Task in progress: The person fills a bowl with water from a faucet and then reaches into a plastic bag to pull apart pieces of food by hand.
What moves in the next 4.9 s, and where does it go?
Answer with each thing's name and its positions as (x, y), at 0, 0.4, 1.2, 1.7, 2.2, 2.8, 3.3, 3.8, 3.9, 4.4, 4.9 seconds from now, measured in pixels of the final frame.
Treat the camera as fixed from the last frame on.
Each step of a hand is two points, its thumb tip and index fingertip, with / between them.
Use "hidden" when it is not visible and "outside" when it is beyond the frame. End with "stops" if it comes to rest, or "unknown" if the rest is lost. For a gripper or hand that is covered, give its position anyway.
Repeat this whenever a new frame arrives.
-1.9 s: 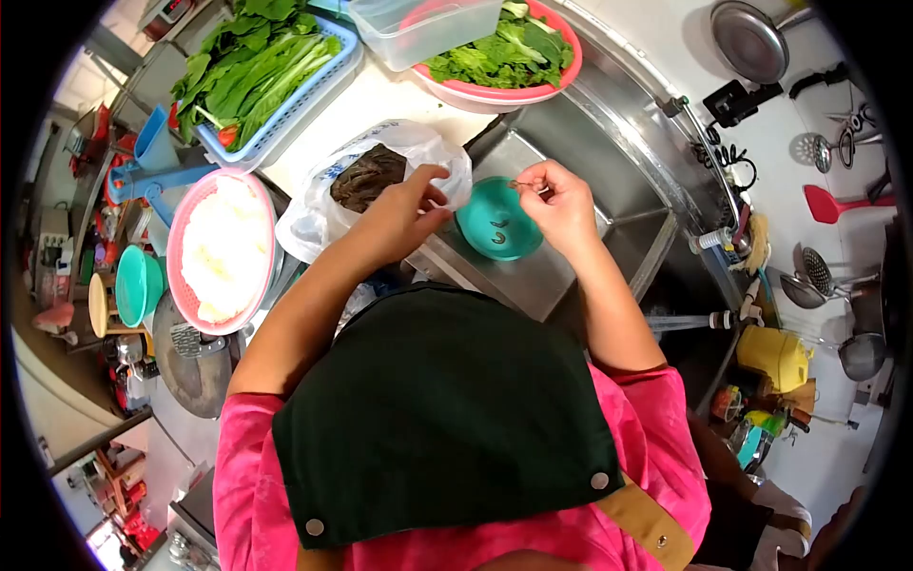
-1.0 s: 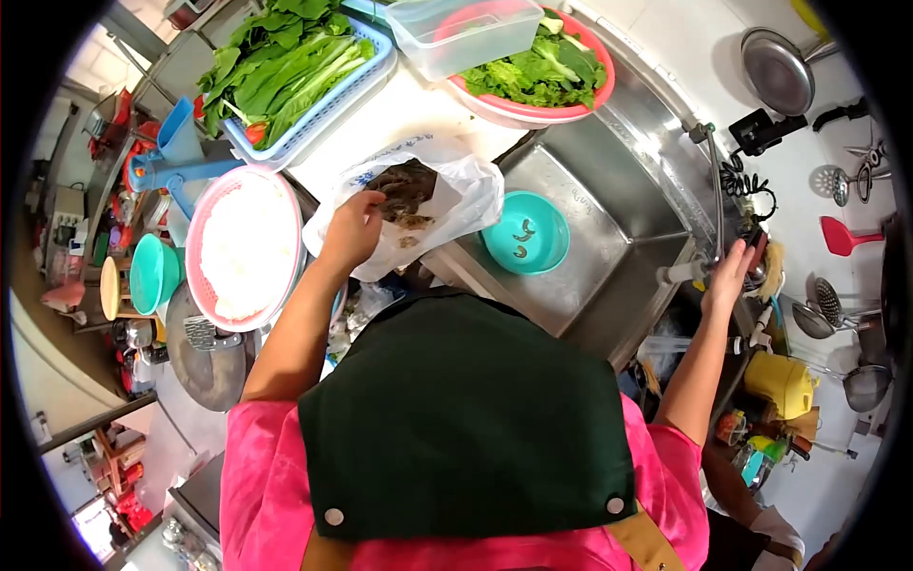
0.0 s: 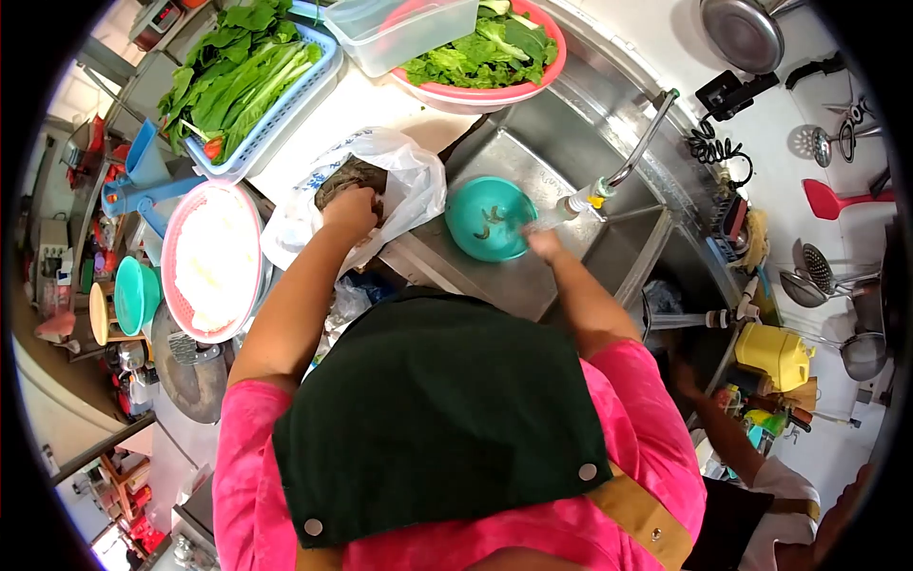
metal swivel faucet with white nozzle: (631, 161) (631, 161) (631, 161) (631, 166) (716, 197) (702, 196) stops
raw gray shrimp: hidden (369, 197) (341, 197) (332, 203) (339, 209) (351, 207) stops
left hand: (369, 212)/(369, 204) (365, 205)/(357, 194) (343, 201)/(336, 198) (334, 207)/(331, 198) (335, 216)/(333, 208) (351, 217)/(346, 203) (341, 215)/(335, 207) (342, 219)/(338, 220) (342, 219)/(339, 222) (333, 223)/(331, 223) (342, 220)/(338, 212)
right hand: (518, 233)/(519, 232) (497, 289)/(507, 282) (664, 181)/(673, 171) (605, 188)/(607, 179) (714, 234)/(716, 229) (362, 213)/(361, 198) (350, 206)/(355, 204) (355, 211)/(356, 205) (354, 211)/(357, 208) (370, 196)/(369, 189) (362, 203)/(356, 196)

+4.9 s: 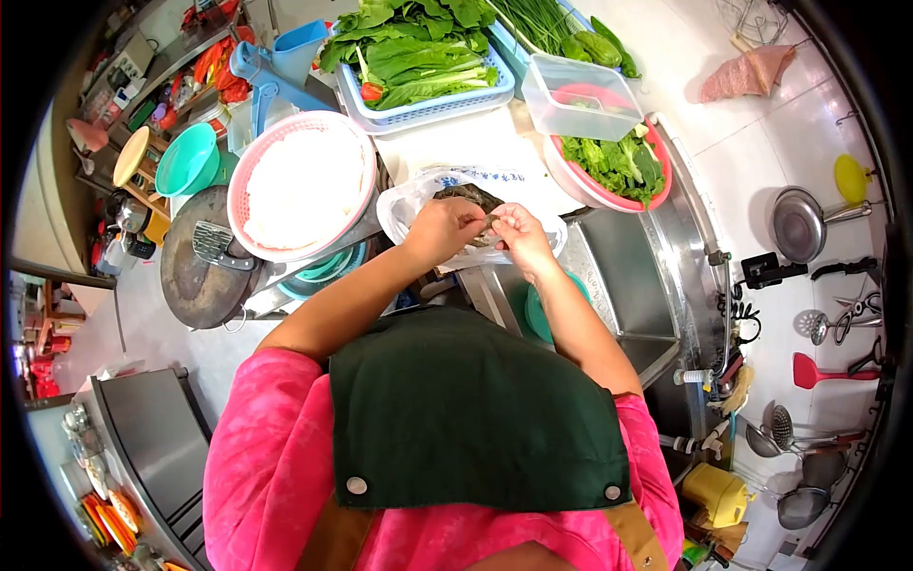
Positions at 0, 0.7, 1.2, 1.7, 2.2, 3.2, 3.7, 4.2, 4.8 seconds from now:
raw gray shrimp: (488, 221) (493, 215) (491, 214) (491, 213) (491, 215) (497, 217) (480, 211) (465, 199) (479, 196)
left hand: (482, 228)/(480, 220) (484, 222)/(483, 215) (488, 223)/(485, 213) (485, 220)/(484, 209) (481, 218)/(481, 212) (463, 210)/(463, 212) (457, 236)/(452, 235) (458, 209)/(460, 211) (467, 207)/(468, 203)
right hand: (494, 224)/(492, 216) (497, 221)/(498, 208) (499, 218)/(497, 207) (497, 218)/(495, 208) (495, 225)/(495, 212) (505, 224)/(505, 216) (494, 217)/(492, 209) (467, 205)/(468, 204) (484, 195)/(478, 197)

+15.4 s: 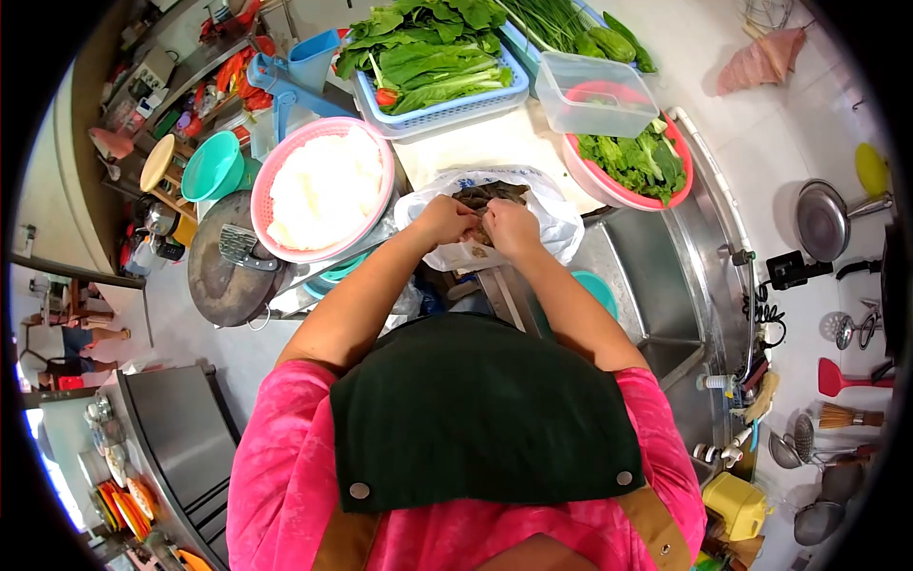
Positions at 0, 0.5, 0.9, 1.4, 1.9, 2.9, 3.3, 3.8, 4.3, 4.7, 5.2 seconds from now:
left hand: (477, 220)/(473, 232) (479, 218)/(474, 229) (480, 215)/(477, 224) (472, 213)/(475, 212) (472, 213)/(470, 207) (469, 218)/(471, 219) (471, 221)/(472, 222) (478, 215)/(476, 218) (480, 224)/(484, 215) (475, 217)/(472, 205) (479, 218)/(482, 207)
right hand: (489, 212)/(495, 215) (494, 213)/(497, 214) (497, 210)/(499, 213) (475, 218)/(474, 221) (481, 214)/(478, 218) (484, 223)/(479, 208) (485, 222)/(481, 214) (486, 223)/(483, 217) (502, 214)/(498, 209) (484, 219)/(484, 213) (496, 208)/(493, 206)

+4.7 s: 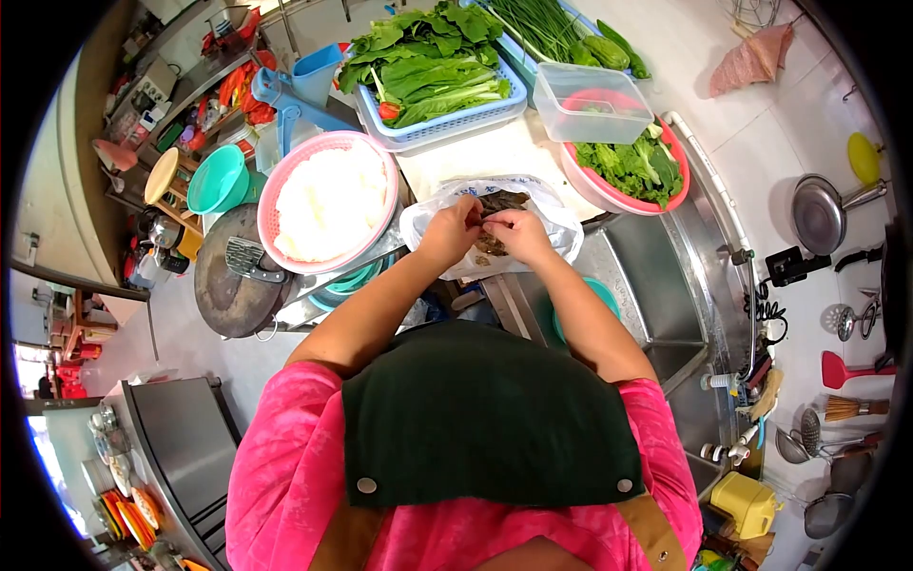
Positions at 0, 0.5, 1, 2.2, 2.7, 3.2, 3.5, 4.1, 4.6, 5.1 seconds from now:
right hand: (487, 228)/(487, 222) (498, 217)/(496, 216) (492, 225)/(489, 216) (493, 233)/(491, 224) (495, 225)/(494, 229) (512, 216)/(509, 216) (502, 221)/(503, 219) (513, 215)/(512, 215) (499, 224)/(500, 218) (509, 218)/(510, 214)

